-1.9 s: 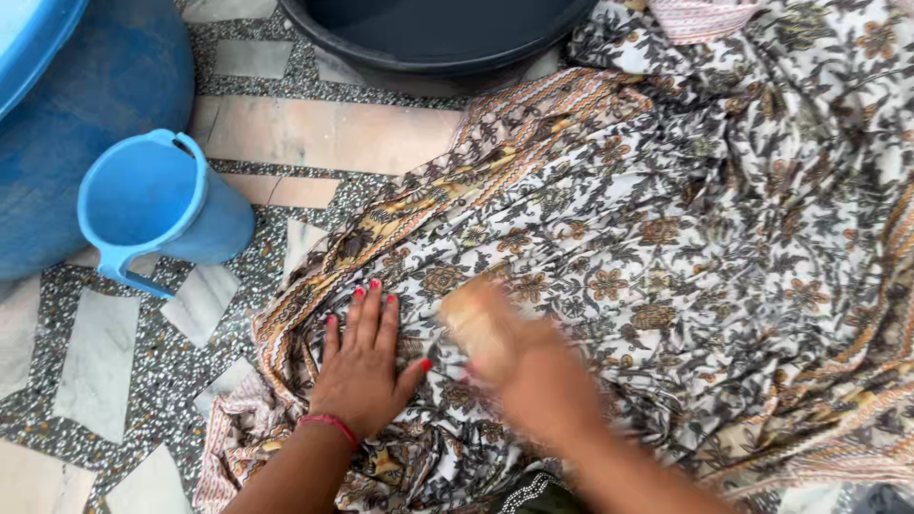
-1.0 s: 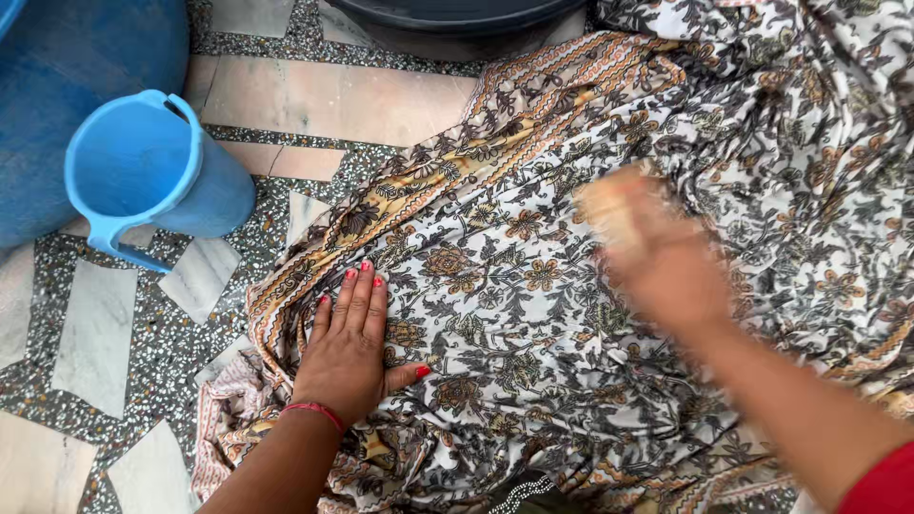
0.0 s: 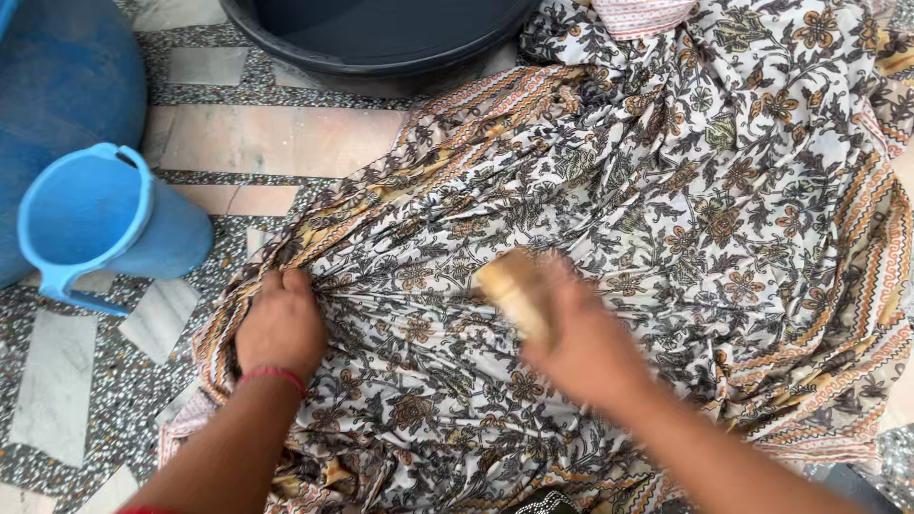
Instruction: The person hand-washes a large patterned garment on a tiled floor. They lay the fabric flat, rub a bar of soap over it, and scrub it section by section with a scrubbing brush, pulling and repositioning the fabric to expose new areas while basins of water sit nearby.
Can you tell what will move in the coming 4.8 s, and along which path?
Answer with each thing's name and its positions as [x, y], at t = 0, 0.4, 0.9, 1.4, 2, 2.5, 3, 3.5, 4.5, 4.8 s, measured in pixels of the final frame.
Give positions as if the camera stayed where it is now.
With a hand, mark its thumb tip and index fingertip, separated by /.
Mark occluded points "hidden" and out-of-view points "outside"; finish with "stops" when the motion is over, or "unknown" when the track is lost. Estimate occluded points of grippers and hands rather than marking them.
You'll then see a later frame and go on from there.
wooden scrubbing brush: [520, 297] [573, 285] [419, 400] [510, 306] [539, 286] [676, 236] [672, 213] [541, 243] [479, 388] [679, 245]
large floral patterned cloth: [571, 271] [561, 273] [566, 272] [551, 275] [543, 263] [532, 272] [546, 248] [535, 261] [541, 273] [520, 277]
left hand: [300, 303]/[298, 289] [435, 384]/[407, 294] [395, 462]/[375, 306] [382, 467]/[366, 310] [447, 418]/[382, 293] [421, 447]/[389, 304] [386, 469]/[373, 315] [389, 440]/[348, 295] [469, 447]/[440, 318] [433, 384]/[432, 333]
right hand: [522, 345]/[548, 261] [573, 329]/[599, 263] [454, 438]/[422, 360] [502, 341]/[536, 260] [559, 338]/[565, 255] [644, 247]/[699, 193] [644, 236]/[686, 171] [543, 282]/[550, 206] [494, 407]/[498, 331] [655, 272]/[701, 204]

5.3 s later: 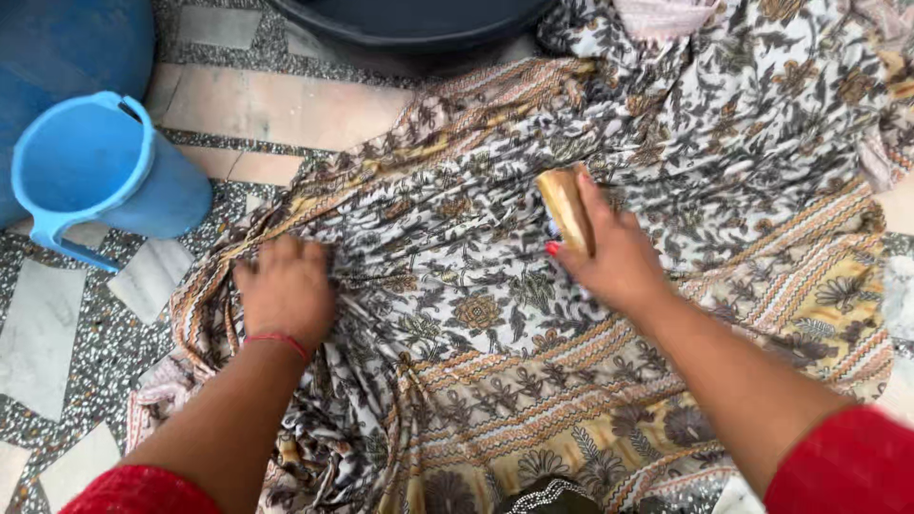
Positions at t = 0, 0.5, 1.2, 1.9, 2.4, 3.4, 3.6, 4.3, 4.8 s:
wooden scrubbing brush: [568, 217] [636, 246] [731, 247] [772, 237] [715, 288] [438, 398] [645, 289] [702, 270] [447, 332]
left hand: [317, 280]/[317, 259] [413, 414]/[376, 292] [384, 440]/[355, 297] [396, 417]/[364, 291] [404, 316]/[417, 305] [434, 432]/[389, 297] [428, 451]/[381, 306] [387, 480]/[362, 318] [389, 479]/[362, 315]
right hand: [554, 256]/[580, 176] [626, 275]/[645, 209] [693, 246]/[734, 201] [730, 247]/[796, 184] [692, 319]/[762, 271] [451, 398]/[449, 317] [633, 323]/[675, 271] [665, 282]/[719, 224] [467, 364]/[471, 290]

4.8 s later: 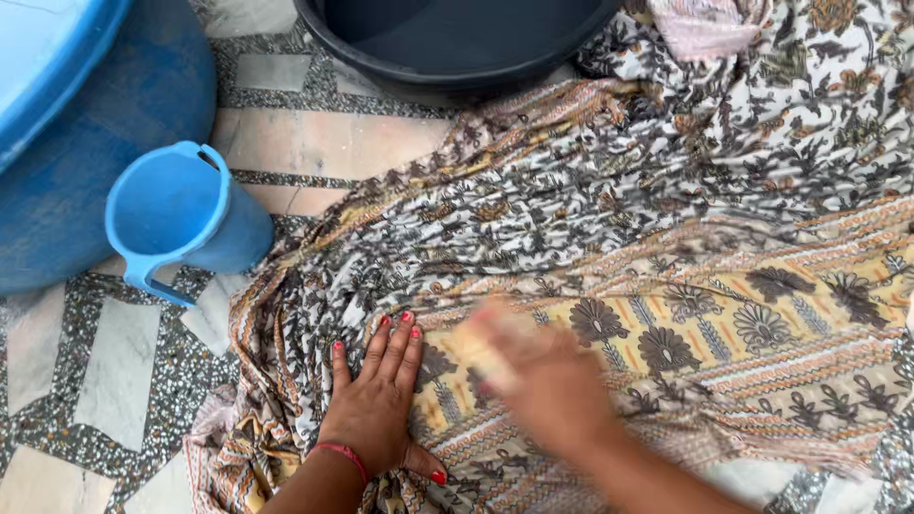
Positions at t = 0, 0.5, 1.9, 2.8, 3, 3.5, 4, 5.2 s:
wooden scrubbing brush: [490, 350] [540, 405] [514, 411] [694, 366] [693, 376] [711, 298] outside [721, 354]
large floral patterned cloth: [578, 271] [571, 269] [569, 282] [570, 258] [582, 255] [581, 243] [600, 212] [592, 265]
left hand: [436, 488]/[411, 332] [499, 495]/[492, 349] [446, 398]/[459, 383] [472, 401]/[486, 367] [518, 389]/[519, 381] [499, 335]/[491, 324] [380, 237]/[382, 241] [498, 464]/[473, 457]
right hand: [509, 382]/[513, 311] [565, 448]/[571, 374] [535, 455]/[541, 380] [664, 367]/[687, 369] [688, 369]/[674, 374] [712, 282]/[690, 270] outside unknown

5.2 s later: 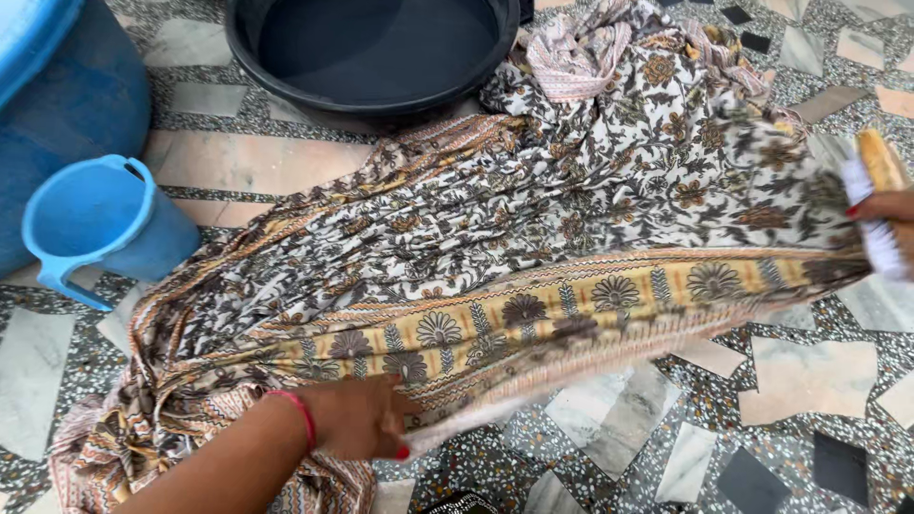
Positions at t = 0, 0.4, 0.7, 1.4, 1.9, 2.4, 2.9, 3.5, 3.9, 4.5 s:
wooden scrubbing brush: [612, 341] [563, 380] [621, 397] [621, 306] [466, 382] [454, 365] [674, 289] [657, 344] [539, 336] [454, 348]
left hand: [412, 448]/[391, 444] [446, 402]/[456, 319] [412, 379]/[402, 288] [410, 445]/[379, 315] [401, 446]/[374, 317] [396, 450]/[373, 317] [406, 404]/[402, 348] [397, 434]/[395, 433] [397, 441]/[382, 318] [404, 445]/[368, 316]

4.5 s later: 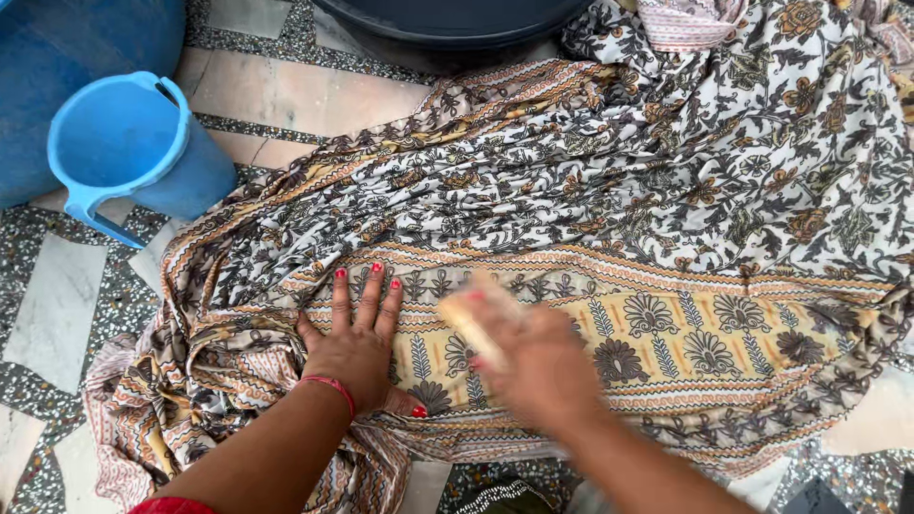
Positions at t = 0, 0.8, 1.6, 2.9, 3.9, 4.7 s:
wooden scrubbing brush: [483, 323] [707, 260] [739, 256] [738, 257] [520, 305] [676, 233]
left hand: [426, 421]/[396, 280] [421, 413]/[361, 276] [423, 369]/[383, 291] [398, 421]/[385, 295] [406, 408]/[379, 284] [404, 402]/[362, 278]
right hand: [507, 363]/[518, 307] [681, 290]/[708, 234] [703, 275]/[772, 219] [699, 273]/[717, 257] [534, 350]/[546, 292] [635, 256]/[676, 197]

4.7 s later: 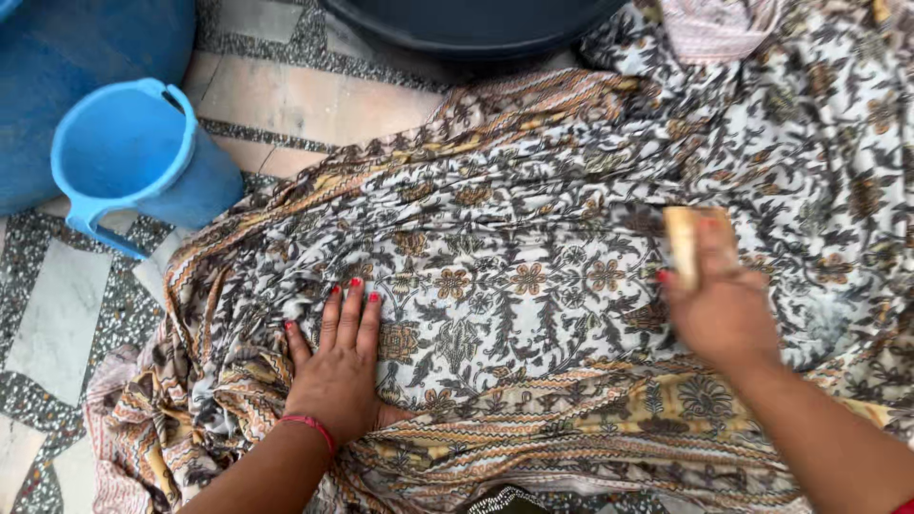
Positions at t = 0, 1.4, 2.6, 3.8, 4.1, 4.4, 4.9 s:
wooden scrubbing brush: [697, 253] [637, 276] [688, 258] [540, 288] [721, 271] [430, 335] [424, 363]
large floral patterned cloth: [550, 271] [552, 280] [550, 271] [568, 273] [545, 280] [548, 282] [554, 273]
left hand: [407, 424]/[366, 293] [397, 434]/[350, 292] [396, 426]/[337, 305] [371, 426]/[320, 304] [376, 426]/[318, 304] stops
right hand: [652, 275]/[698, 214] [618, 319]/[645, 272] [659, 283]/[709, 220] [564, 341]/[563, 280] [670, 311]/[703, 266] [474, 393]/[466, 331] [474, 392]/[471, 334]

